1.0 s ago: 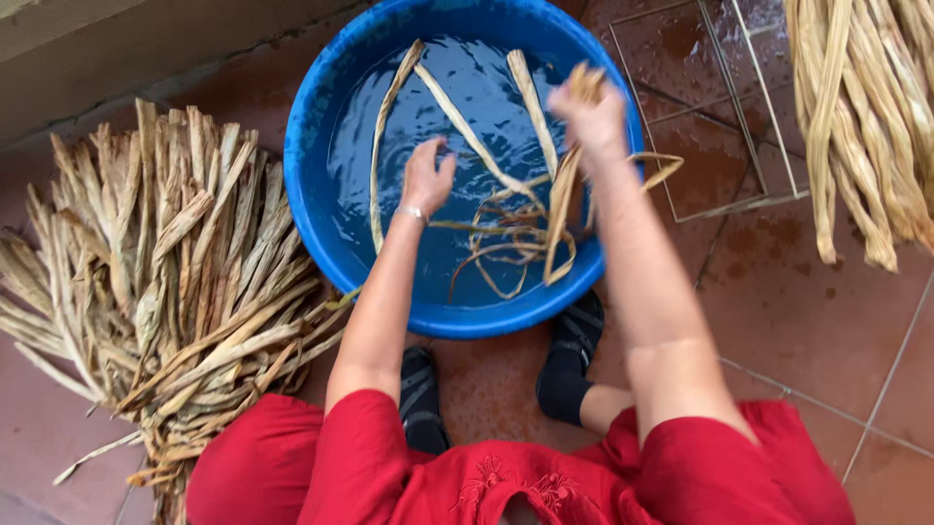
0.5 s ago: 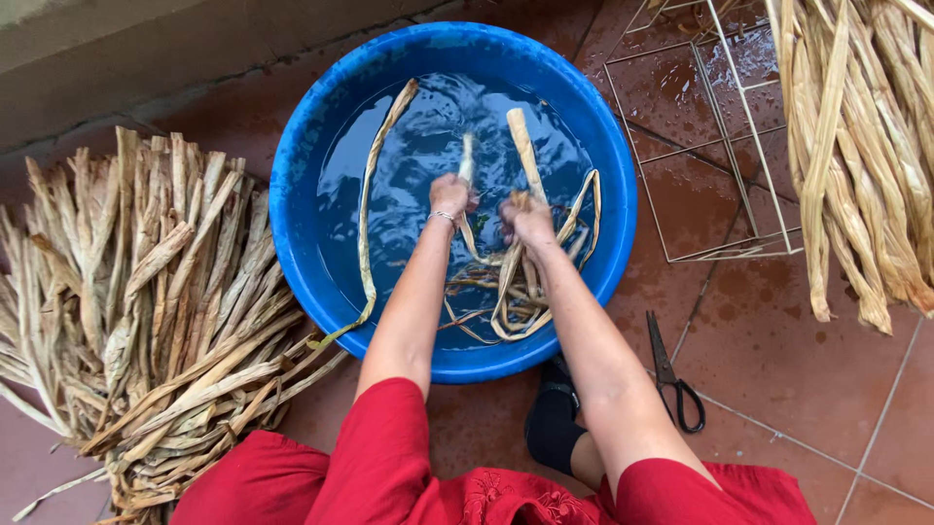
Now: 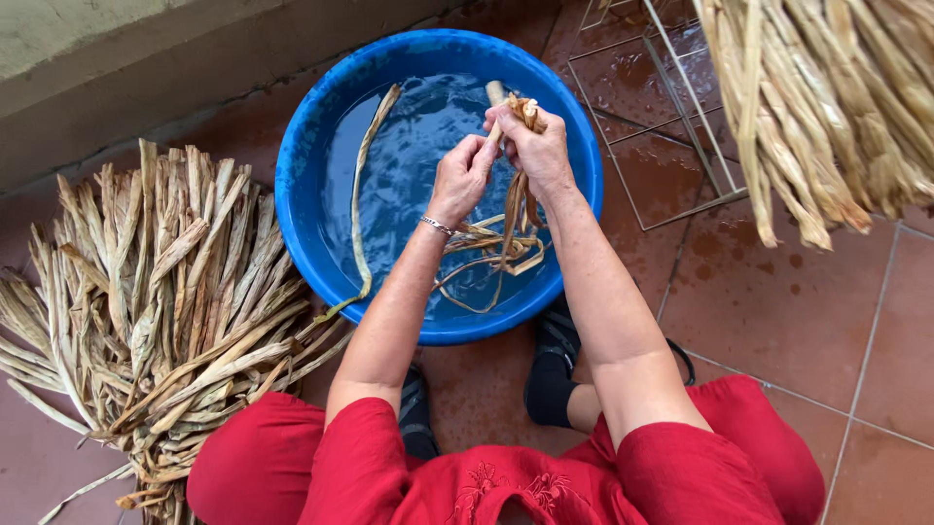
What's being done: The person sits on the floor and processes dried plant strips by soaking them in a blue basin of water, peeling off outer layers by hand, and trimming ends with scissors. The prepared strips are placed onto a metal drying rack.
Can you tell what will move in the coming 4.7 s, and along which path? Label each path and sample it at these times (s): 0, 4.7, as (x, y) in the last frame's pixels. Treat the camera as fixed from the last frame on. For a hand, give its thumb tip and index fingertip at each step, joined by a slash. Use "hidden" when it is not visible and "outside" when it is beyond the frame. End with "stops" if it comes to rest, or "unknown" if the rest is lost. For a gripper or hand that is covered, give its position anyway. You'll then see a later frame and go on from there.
bunch of wet plant strips: (518, 197) (624, 185)
long green-tipped plant strip: (356, 204) (378, 227)
left hand: (493, 141)/(496, 153) (397, 209)/(365, 194)
right hand: (500, 111)/(492, 112) (703, 56)/(702, 63)

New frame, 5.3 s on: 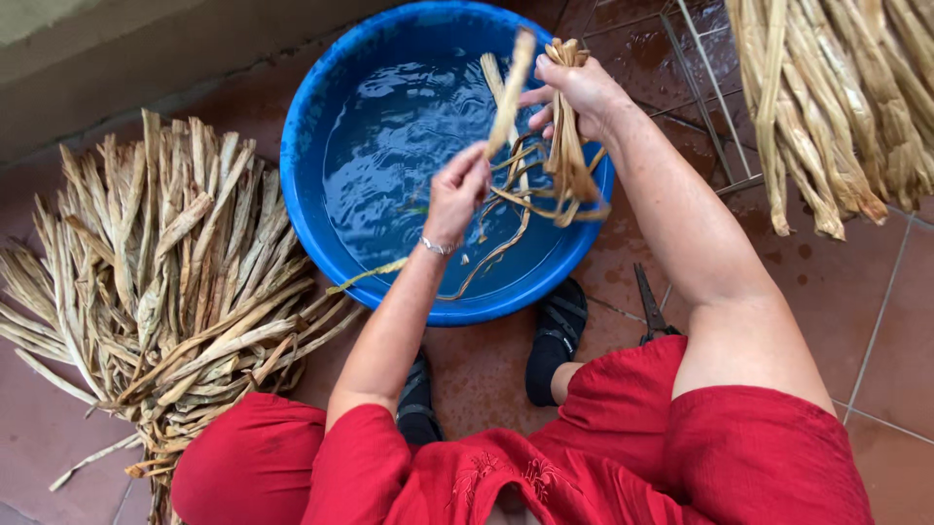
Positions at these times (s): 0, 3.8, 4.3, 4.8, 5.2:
bunch of wet plant strips: (569, 153) (685, 97) (680, 111) (649, 101) (618, 152)
thick pale plant strip: (518, 157) (518, 157) (531, 101) (645, 15) (692, 219)
left hand: (484, 164)/(491, 146) (525, 104)/(521, 100) (506, 91)/(503, 95) (545, 34)/(546, 29) (503, 117)/(507, 56)
right hand: (541, 61)/(538, 72) outside (706, 22)/(693, 32) outside (570, 115)/(564, 72)

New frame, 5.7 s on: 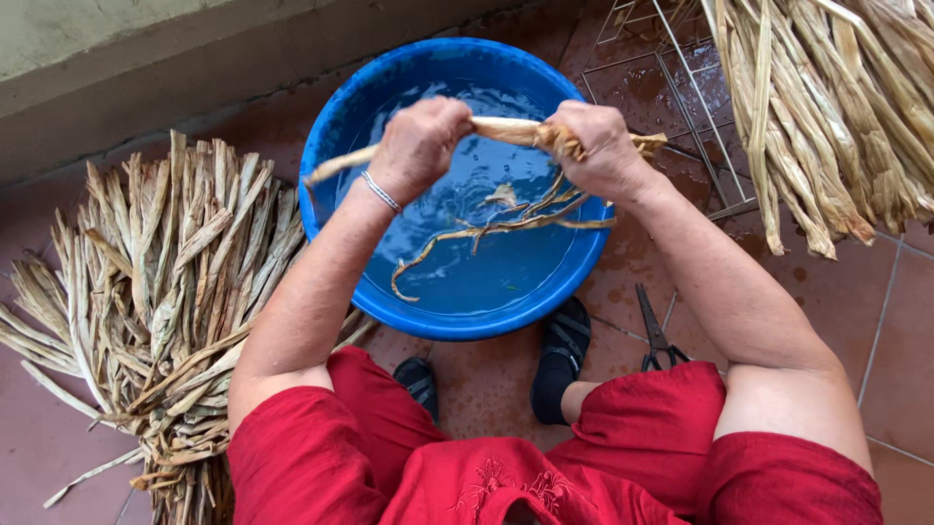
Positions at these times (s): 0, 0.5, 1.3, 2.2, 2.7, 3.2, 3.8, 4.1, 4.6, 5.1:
bunch of wet plant strips: (572, 172) (570, 178) (567, 176) (568, 192) (623, 174) (584, 180) (568, 172) (569, 179) (562, 175) (550, 185)
thick pale plant strip: (438, 131) (448, 119) (460, 155) (483, 143) (461, 118) (464, 124) (470, 119) (470, 122) (503, 140) (490, 140)
left hand: (470, 125)/(464, 122) (482, 119)/(473, 113) (489, 145)/(488, 125) (513, 143)/(511, 143) (459, 134)/(464, 115) (469, 132)/(473, 96) (484, 129)/(480, 131) (480, 119)/(473, 114) (514, 149)/(520, 121) (500, 134)/(506, 135)
right hand: (541, 139)/(548, 138) (524, 152)/(533, 142) (522, 151)/(533, 141) (518, 156)/(515, 149) (584, 99)/(580, 77) (536, 141)/(534, 137) (531, 132)/(533, 128) (528, 132)/(532, 132) (531, 134)/(532, 130) (515, 145)/(521, 146)

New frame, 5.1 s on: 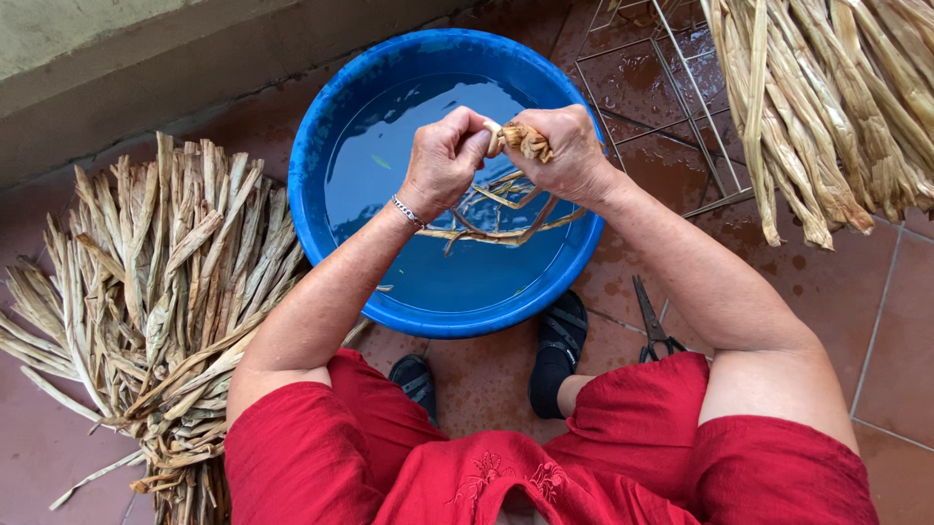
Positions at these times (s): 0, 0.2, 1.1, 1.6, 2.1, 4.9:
bunch of wet plant strips: (540, 182) (564, 171) (624, 125) (555, 154) (541, 145) hidden
thick pale plant strip: (479, 139) (482, 120) (531, 122) (521, 118) hidden hidden
left hand: (488, 132)/(494, 133) (472, 117)/(482, 112) (467, 161)/(470, 167) (525, 112)/(530, 88) (543, 82)/(550, 82) (468, 218)/(445, 159)
right hand: (504, 143)/(510, 144) (533, 105)/(538, 97) (703, 26)/(687, 19) (558, 75)/(558, 61) (553, 50)/(525, 59) unknown

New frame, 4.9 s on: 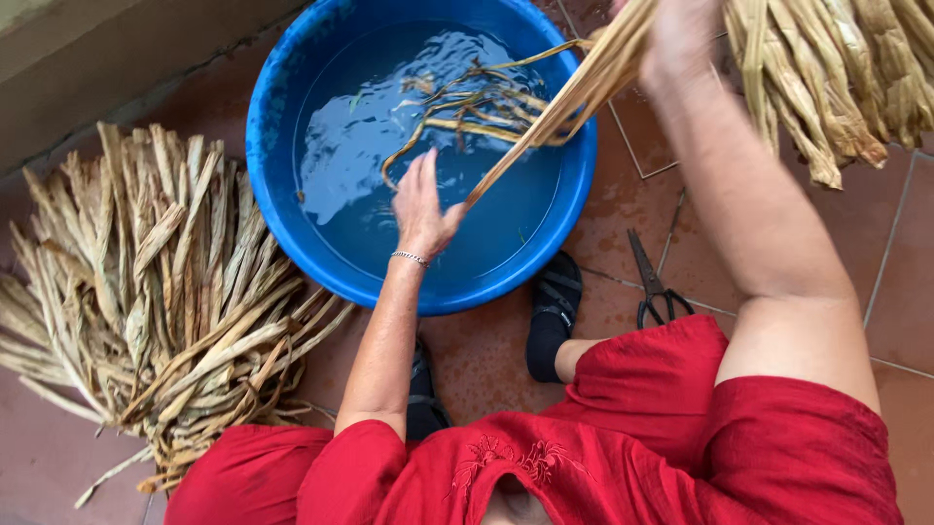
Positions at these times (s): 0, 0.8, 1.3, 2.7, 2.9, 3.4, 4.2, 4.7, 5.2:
bunch of wet plant strips: hidden (384, 106) (321, 152) (334, 94) (272, 117) (357, 230) (446, 204) (450, 204) (443, 213)
black scissors: (652, 286) (652, 286) (652, 286) (652, 286) (652, 286) (652, 286) (652, 286) (652, 286) (629, 285)
left hand: (464, 210)/(430, 150) (331, 53)/(356, 81) (274, 115)/(242, 107) (228, 8)/(283, 38) (83, 47)/(164, 63) (324, 236)/(337, 263) (512, 144)/(503, 152) (507, 163)/(502, 169) (491, 153)/(495, 160)

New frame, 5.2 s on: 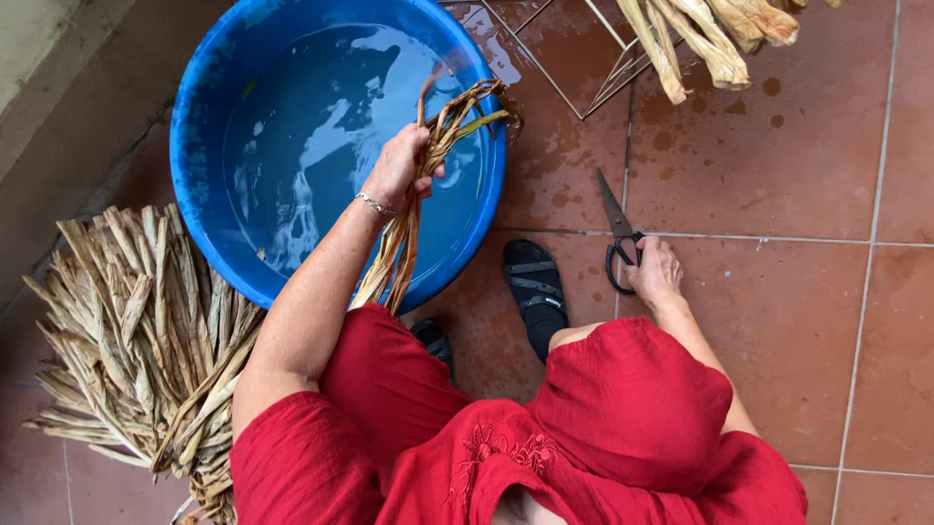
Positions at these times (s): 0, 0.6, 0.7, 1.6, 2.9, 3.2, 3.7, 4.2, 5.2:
bunch of wet plant strips: (401, 211) (410, 217) (415, 221) (412, 223) (415, 224) (417, 228) (417, 233) stops
black scissors: (622, 230) (590, 221) (565, 216) (572, 235) (559, 244) (560, 239) (550, 223) (553, 238) (548, 222)
left hand: (429, 132)/(438, 137) (451, 139)/(459, 123) (461, 144)/(468, 128) (450, 135)/(454, 150) (454, 141)/(456, 148) (457, 143)/(459, 148) (464, 152)/(467, 163) (460, 153)/(465, 152) (479, 171)/(479, 169)
right hand: (627, 270)/(643, 242) (576, 241)/(590, 193) (554, 242)/(568, 188) (580, 236)/(566, 206) (548, 249)/(545, 214) (547, 244)/(544, 205) (537, 228)/(535, 197) (542, 240)/(531, 216) (544, 215)/(520, 206)

